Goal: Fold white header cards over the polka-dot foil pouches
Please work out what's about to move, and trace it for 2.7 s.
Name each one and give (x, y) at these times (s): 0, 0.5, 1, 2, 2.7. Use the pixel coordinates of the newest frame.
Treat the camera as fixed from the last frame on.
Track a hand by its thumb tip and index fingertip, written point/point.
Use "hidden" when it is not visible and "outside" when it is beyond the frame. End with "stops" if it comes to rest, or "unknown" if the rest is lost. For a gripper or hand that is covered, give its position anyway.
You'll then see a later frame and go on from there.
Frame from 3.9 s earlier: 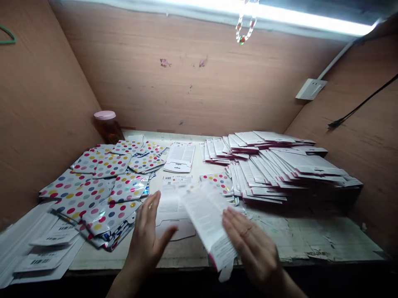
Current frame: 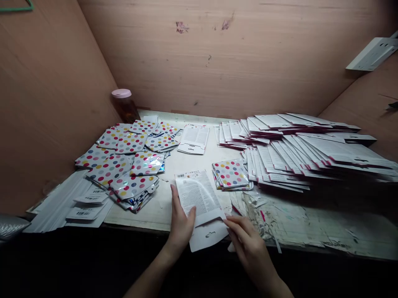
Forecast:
left hand: (194, 204)/(178, 184) (207, 259)/(204, 218) (207, 254)/(203, 215) (203, 253)/(201, 225) (186, 245)/(198, 234)
right hand: (234, 233)/(223, 224) (216, 218)/(215, 221) (220, 245)/(219, 254) (219, 269)/(213, 263) (215, 236)/(206, 222)

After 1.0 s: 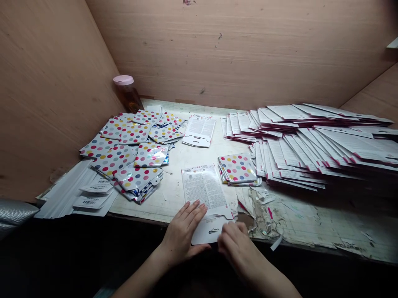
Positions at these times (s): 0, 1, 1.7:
left hand: (210, 247)/(207, 209) (207, 247)/(205, 219) (189, 237)/(202, 228)
right hand: (224, 240)/(223, 249) (223, 263)/(216, 257) (219, 231)/(210, 216)

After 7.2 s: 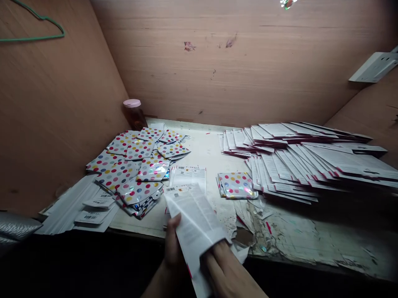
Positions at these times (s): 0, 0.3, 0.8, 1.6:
white printed header card: (196, 229) (207, 225) stops
left hand: (186, 215)/(203, 207) (196, 221)/(195, 205) (208, 282)/(209, 239) (208, 284)/(208, 235)
right hand: (213, 274)/(199, 257) (228, 232)/(222, 233) (224, 242)/(221, 244) (229, 251)/(224, 248)

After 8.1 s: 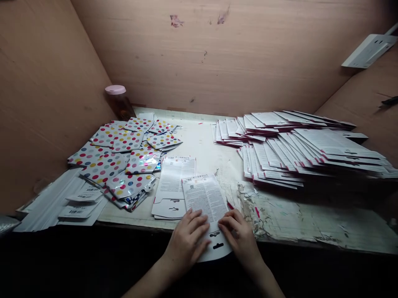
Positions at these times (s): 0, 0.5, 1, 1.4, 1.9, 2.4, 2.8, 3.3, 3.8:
white printed header card: (206, 214) (206, 214) (206, 213) (206, 214) (206, 214) (207, 214) (207, 214) (209, 209) (208, 205)
left hand: (210, 239)/(213, 224) (213, 268)/(211, 226) (213, 267)/(210, 226) (213, 267)/(210, 226) (212, 268)/(211, 226) (212, 267)/(211, 225) (212, 266)/(211, 225) (204, 254)/(207, 238) (198, 244)/(207, 233)
right hand: (222, 221)/(218, 224) (223, 226)/(221, 230) (226, 226)/(223, 227) (221, 223)/(220, 227) (224, 227)/(224, 232) (225, 229)/(223, 235) (222, 223)/(221, 229) (232, 254)/(221, 241) (221, 243)/(213, 228)

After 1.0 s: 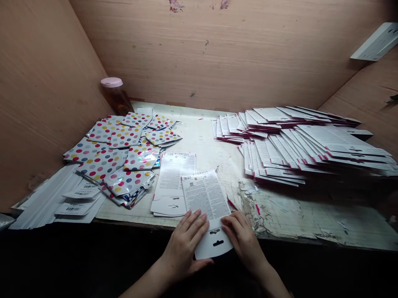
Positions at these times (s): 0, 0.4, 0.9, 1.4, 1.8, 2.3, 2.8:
white printed header card: (206, 211) (207, 212) (206, 211) (208, 212) (207, 212) (210, 207) (208, 203)
left hand: (213, 264)/(210, 223) (213, 265)/(211, 224) (212, 265)/(212, 224) (212, 265)/(212, 223) (212, 263)/(211, 223) (205, 252)/(208, 236) (198, 242)/(207, 231)
right hand: (226, 224)/(224, 225) (222, 221)/(220, 225) (225, 225)/(224, 229) (225, 227)/(224, 233) (222, 221)/(221, 227) (233, 252)/(222, 239) (221, 241)/(214, 226)

